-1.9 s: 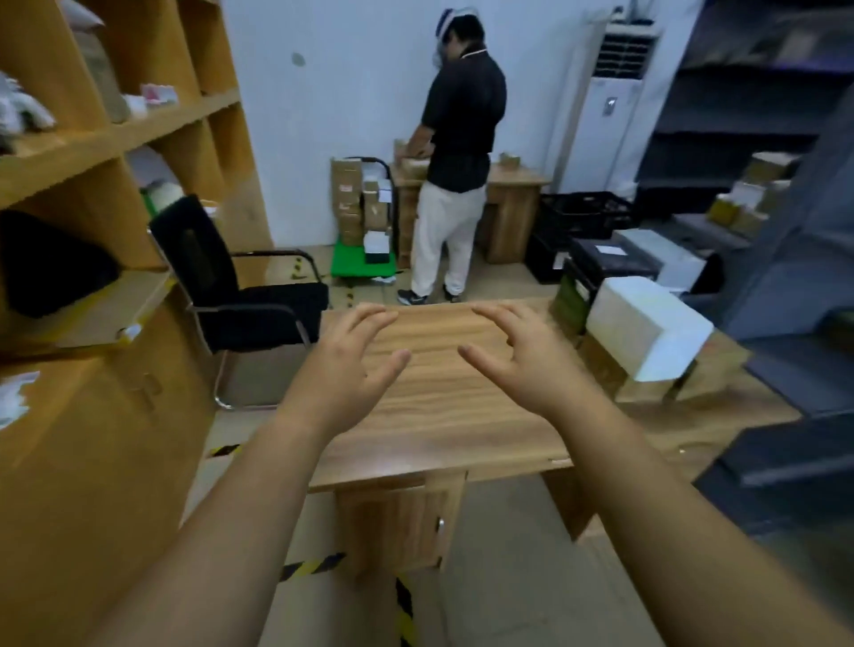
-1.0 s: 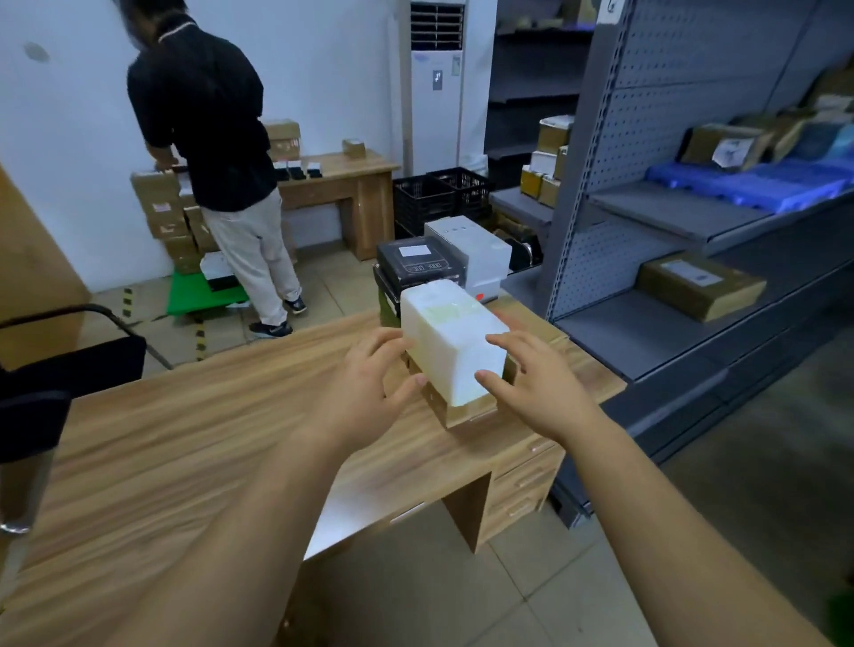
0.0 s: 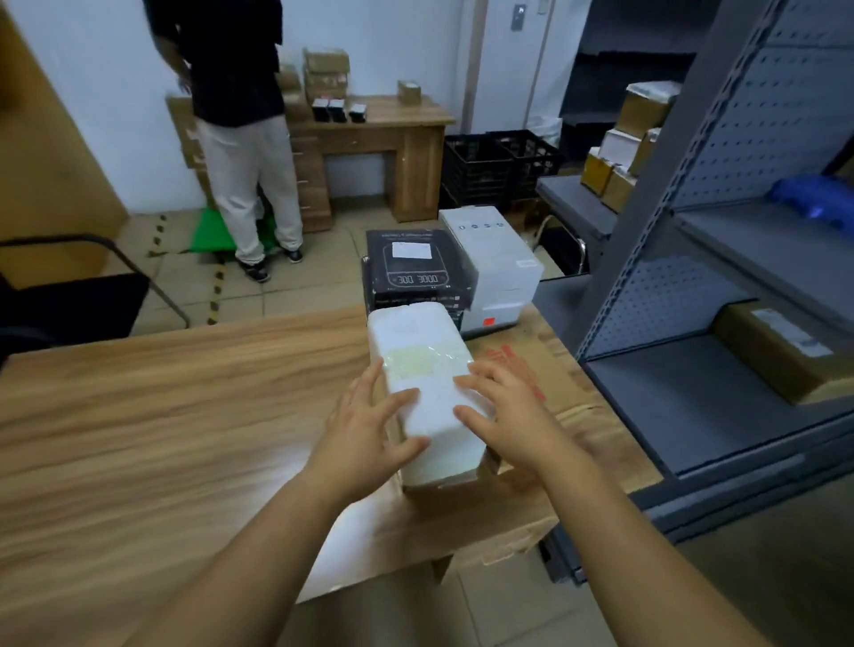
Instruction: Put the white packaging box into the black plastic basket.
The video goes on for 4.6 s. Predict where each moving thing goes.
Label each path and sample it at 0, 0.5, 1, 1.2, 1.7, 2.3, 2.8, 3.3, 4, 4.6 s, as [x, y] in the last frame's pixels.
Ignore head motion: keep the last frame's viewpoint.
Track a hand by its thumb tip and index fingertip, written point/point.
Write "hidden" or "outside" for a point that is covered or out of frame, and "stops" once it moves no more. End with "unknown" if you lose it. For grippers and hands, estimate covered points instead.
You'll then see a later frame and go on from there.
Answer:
white packaging box: [427, 387] [421, 389] [446, 383] [427, 393] [427, 390] [449, 383] [429, 384] [424, 384] [425, 378] [395, 309]
left hand: [427, 436]/[417, 387] [434, 444]/[394, 375] [440, 448]/[405, 396] [418, 448]/[385, 394] [422, 442]/[403, 393] [451, 445]/[418, 388] [424, 441]/[397, 386] [412, 432]/[386, 376] [349, 436]/[322, 393] [313, 416]/[277, 360]
right hand: [455, 405]/[455, 375] [464, 418]/[461, 390] [490, 404]/[493, 370] [481, 425]/[475, 380] [492, 412]/[484, 386] [502, 379]/[497, 375] [466, 413]/[474, 368] [455, 409]/[474, 357] [381, 426]/[474, 365] [369, 434]/[466, 324]

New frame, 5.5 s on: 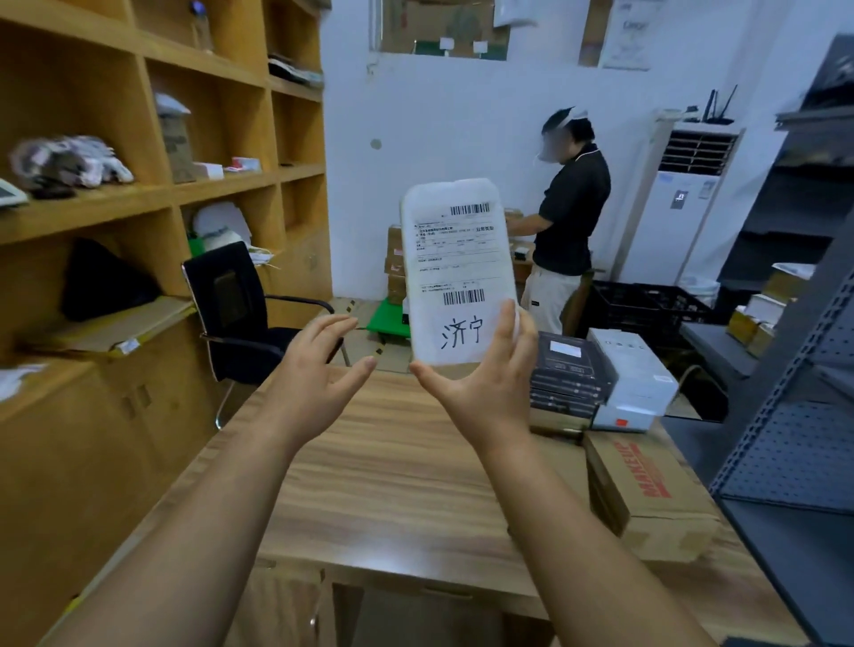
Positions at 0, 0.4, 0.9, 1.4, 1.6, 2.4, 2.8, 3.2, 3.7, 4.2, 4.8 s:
white packaging box: [459, 273] [308, 283] outside hidden hidden hidden hidden hidden hidden hidden hidden
left hand: [371, 356]/[356, 316] [216, 369]/[199, 328] outside unknown
right hand: [413, 364]/[508, 303] [270, 383]/[361, 305] outside/[67, 303] unknown

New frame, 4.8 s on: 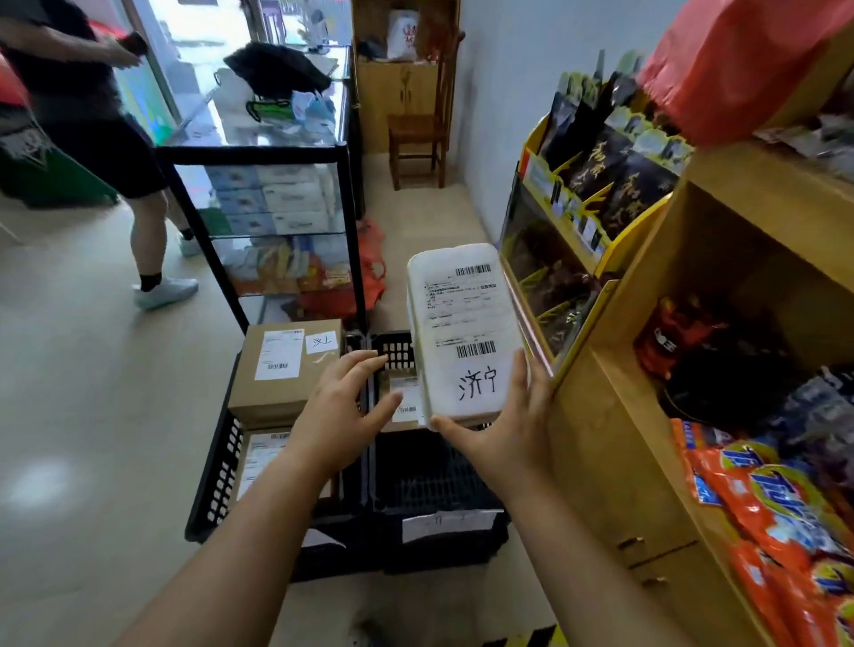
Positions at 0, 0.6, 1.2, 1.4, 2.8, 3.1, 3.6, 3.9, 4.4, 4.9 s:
white packaging box: [467, 335] [466, 356] [472, 381] [465, 388] [462, 423] [465, 424] [464, 408] stops
left hand: [398, 393]/[386, 354] [402, 376]/[393, 359] [418, 385]/[405, 373] [417, 389]/[405, 376] [423, 407]/[415, 395] [425, 411]/[417, 399] [424, 409]/[416, 398] [425, 408]/[416, 397] [422, 407]/[414, 396] [432, 351]/[418, 333]
right hand: [432, 417]/[520, 346] [429, 382]/[489, 344] [451, 399]/[496, 366] [444, 405]/[487, 373] [443, 439]/[482, 415] [445, 441]/[477, 414] [450, 426]/[462, 406] [447, 421]/[460, 403] [450, 413]/[461, 397] [453, 356]/[458, 335]

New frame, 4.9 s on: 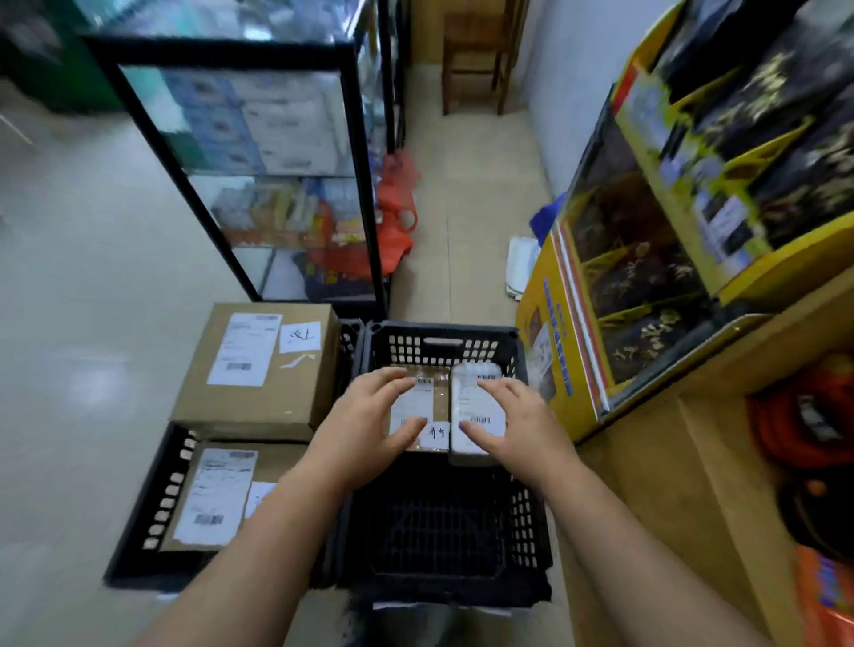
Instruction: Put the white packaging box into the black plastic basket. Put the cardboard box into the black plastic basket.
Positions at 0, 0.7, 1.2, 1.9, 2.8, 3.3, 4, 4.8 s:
left hand: [425, 419]/[412, 377] outside unknown
right hand: [462, 419]/[477, 377] outside unknown

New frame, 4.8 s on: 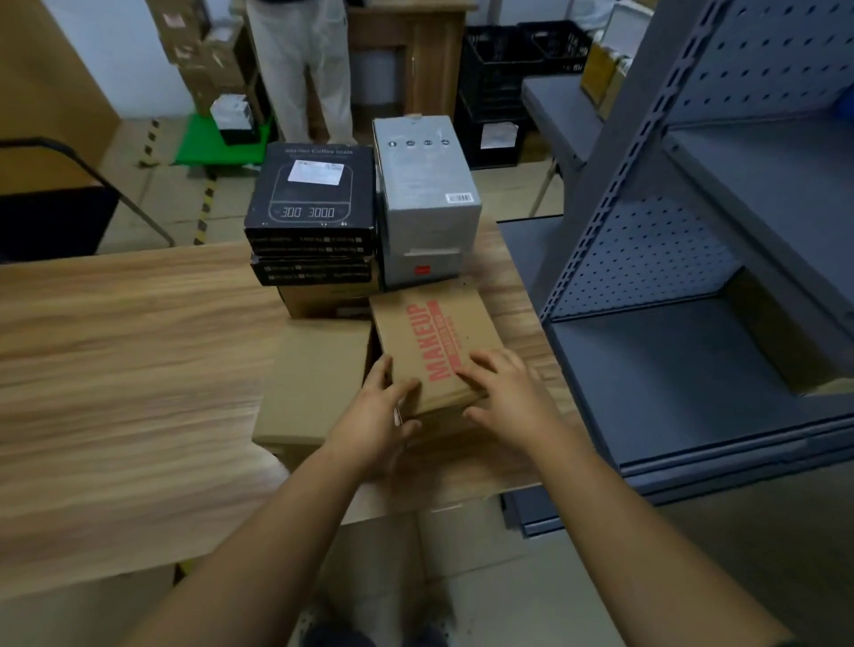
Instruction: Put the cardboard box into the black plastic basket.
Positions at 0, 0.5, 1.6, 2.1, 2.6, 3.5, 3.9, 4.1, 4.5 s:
cardboard box with red MAKEUP print: [438, 347] [452, 363] [456, 364] [462, 371] [470, 373] [467, 384] [469, 327] [477, 221] [379, 4]
left hand: [420, 422]/[415, 375] [423, 423]/[430, 385] [451, 421]/[450, 364] [422, 424]/[422, 388] [463, 451]/[466, 404] [424, 433]/[387, 367] [418, 403]/[382, 334] [406, 335]/[344, 236] [267, 215]/[79, 9]
right hand: [462, 404]/[456, 353] [471, 418]/[474, 374] [522, 412]/[520, 391] [507, 413]/[515, 378] [550, 410]/[530, 384] [500, 447]/[520, 395] [507, 415]/[530, 352] [526, 343]/[577, 253] [460, 217]/[569, 21]

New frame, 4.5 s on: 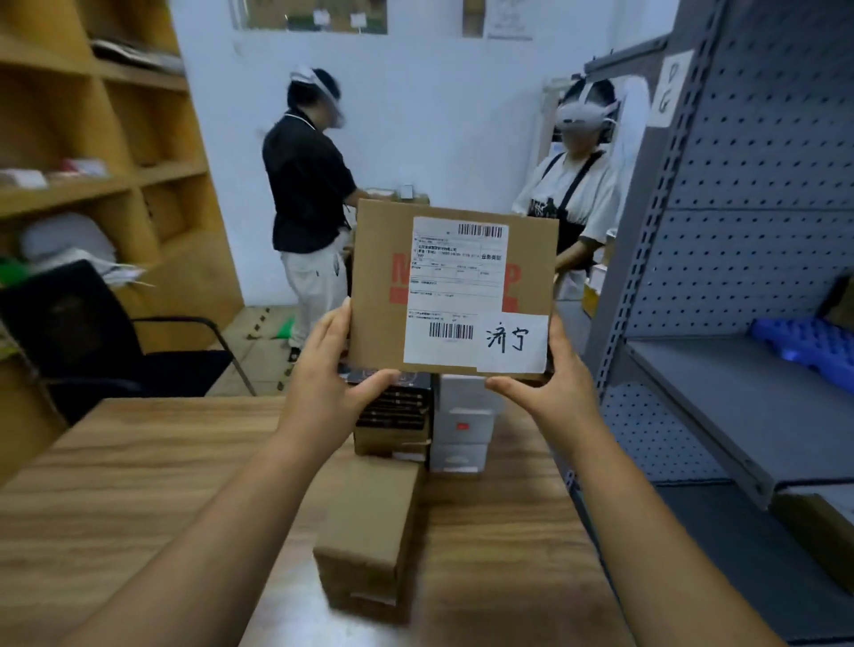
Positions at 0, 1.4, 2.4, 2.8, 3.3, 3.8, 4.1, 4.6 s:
cardboard box with red MAKEUP print: [452, 289] outside hidden hidden hidden hidden hidden hidden
left hand: [396, 370]/[352, 298] outside unknown
right hand: [484, 378]/[530, 305] [48, 317]/[95, 227] unknown

